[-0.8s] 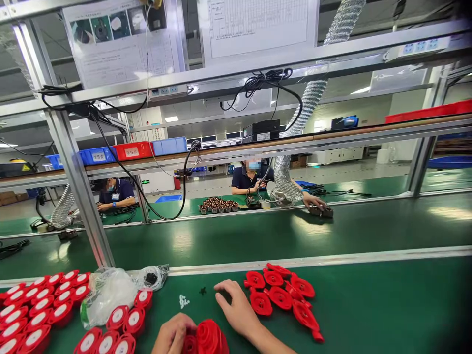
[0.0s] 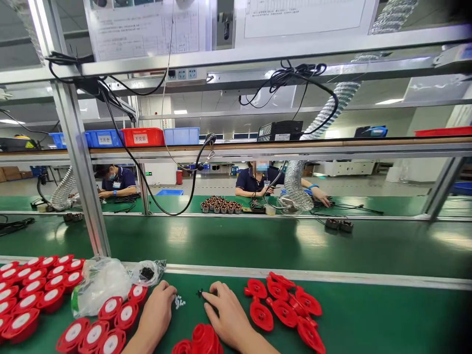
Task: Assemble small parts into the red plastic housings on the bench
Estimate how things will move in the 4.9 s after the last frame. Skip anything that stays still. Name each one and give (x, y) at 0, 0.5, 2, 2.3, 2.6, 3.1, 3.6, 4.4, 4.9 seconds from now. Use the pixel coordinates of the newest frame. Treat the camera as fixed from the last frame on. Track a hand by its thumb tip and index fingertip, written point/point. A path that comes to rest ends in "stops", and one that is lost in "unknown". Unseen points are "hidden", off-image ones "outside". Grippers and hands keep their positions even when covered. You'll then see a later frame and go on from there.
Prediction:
red plastic housing: (205, 337) (205, 337) (205, 337) (205, 337) (205, 337) (205, 337) outside (191, 317) (190, 316)
red plastic housing: hidden hidden hidden hidden hidden hidden outside (186, 331) (185, 329)
left hand: (171, 292)/(179, 297) (182, 296)/(183, 302) (198, 317)/(196, 307) (197, 317)/(195, 307) (195, 317)/(192, 309) (197, 318)/(193, 308) outside/(216, 341) (187, 304)/(197, 306) (184, 304)/(196, 308)
right hand: (209, 304)/(202, 298) (203, 322)/(201, 311) (198, 314)/(200, 324) (198, 316)/(194, 320) (194, 324)/(191, 334) (198, 325)/(191, 328) (208, 297)/(210, 305) (200, 317)/(194, 322) (199, 321)/(189, 321)

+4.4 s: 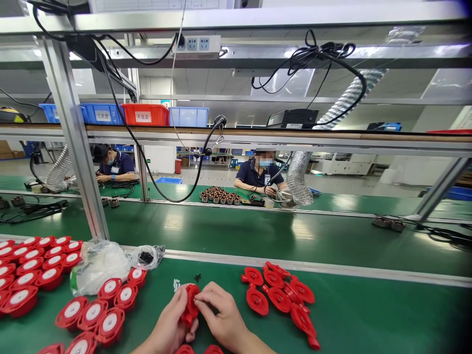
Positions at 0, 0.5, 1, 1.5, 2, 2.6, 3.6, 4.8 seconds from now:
red plastic housing: (192, 301) (190, 300) (192, 303) (204, 302) (241, 285) (240, 279) stops
red plastic housing: (185, 313) (183, 311) (184, 312) (187, 304) (195, 342) (196, 334) stops
left hand: (186, 288)/(195, 289) (183, 287)/(194, 291) (188, 289)/(196, 291) (193, 300)/(197, 300) (199, 310)/(208, 314) (168, 281)/(177, 283) (195, 295)/(191, 306) (193, 291)/(185, 305)
right hand: (199, 301)/(193, 304) (197, 304)/(188, 303) (196, 312)/(195, 300) (206, 305)/(198, 283) (212, 286)/(204, 270) (209, 290)/(205, 278) (199, 296)/(198, 302) (197, 308)/(183, 299)

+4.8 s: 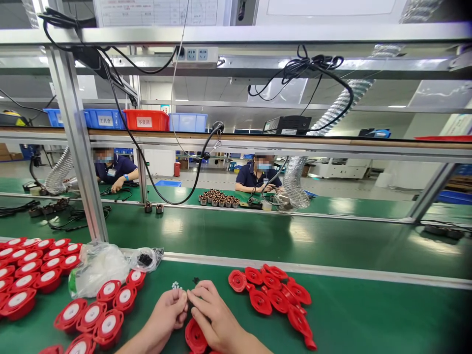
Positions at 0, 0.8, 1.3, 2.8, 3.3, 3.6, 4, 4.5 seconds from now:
red plastic housing: (195, 335) (195, 335) (187, 305) (192, 304) (232, 283) (236, 285) stops
left hand: (192, 293)/(184, 308) (200, 307)/(193, 315) (192, 296)/(191, 300) (196, 298)/(196, 298) (173, 288)/(177, 283) (166, 292)/(171, 295) (172, 289)/(174, 297) (167, 290)/(169, 296)
right hand: (196, 310)/(183, 301) (200, 297)/(197, 301) (197, 306)/(193, 312) (196, 313)/(189, 292) (215, 296)/(203, 279) (207, 291)/(200, 279) (206, 292)/(202, 289) (207, 299)/(204, 305)

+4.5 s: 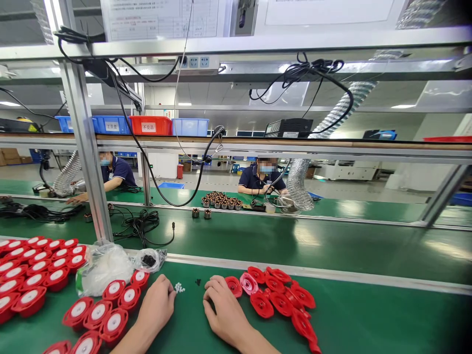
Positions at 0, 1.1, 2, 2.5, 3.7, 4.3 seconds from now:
red plastic housing: hidden hidden hidden hidden (211, 335) (192, 296)
left hand: (170, 290)/(172, 296) (198, 299)/(192, 313) (206, 317)/(202, 317) (161, 278)/(166, 266) (212, 328)/(210, 319) (189, 288)/(190, 284)
right hand: (210, 300)/(206, 306) (200, 303)/(199, 308) (206, 291)/(205, 299) (210, 284)/(211, 293) (213, 280)/(212, 288) (205, 299)/(198, 302)

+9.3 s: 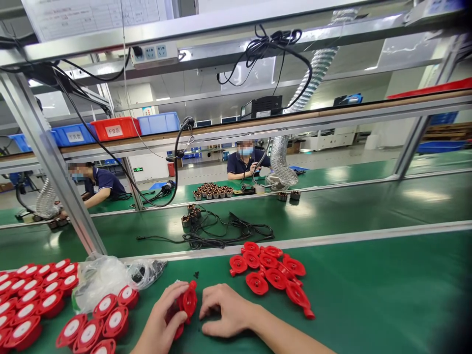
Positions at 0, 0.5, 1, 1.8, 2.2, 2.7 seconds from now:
red plastic housing: (189, 300) (188, 298) (188, 296) (188, 297) (193, 294) (180, 287)
left hand: (181, 310)/(189, 289) (183, 307)/(185, 284) (182, 307)/(184, 285) (183, 305)/(184, 283) (185, 321)/(202, 308) (174, 295)/(177, 277)
right hand: (205, 332)/(199, 322) (203, 330)/(199, 333) (200, 309)/(190, 308) (205, 304)/(194, 298) (225, 255)/(216, 250) (230, 254)/(221, 250)

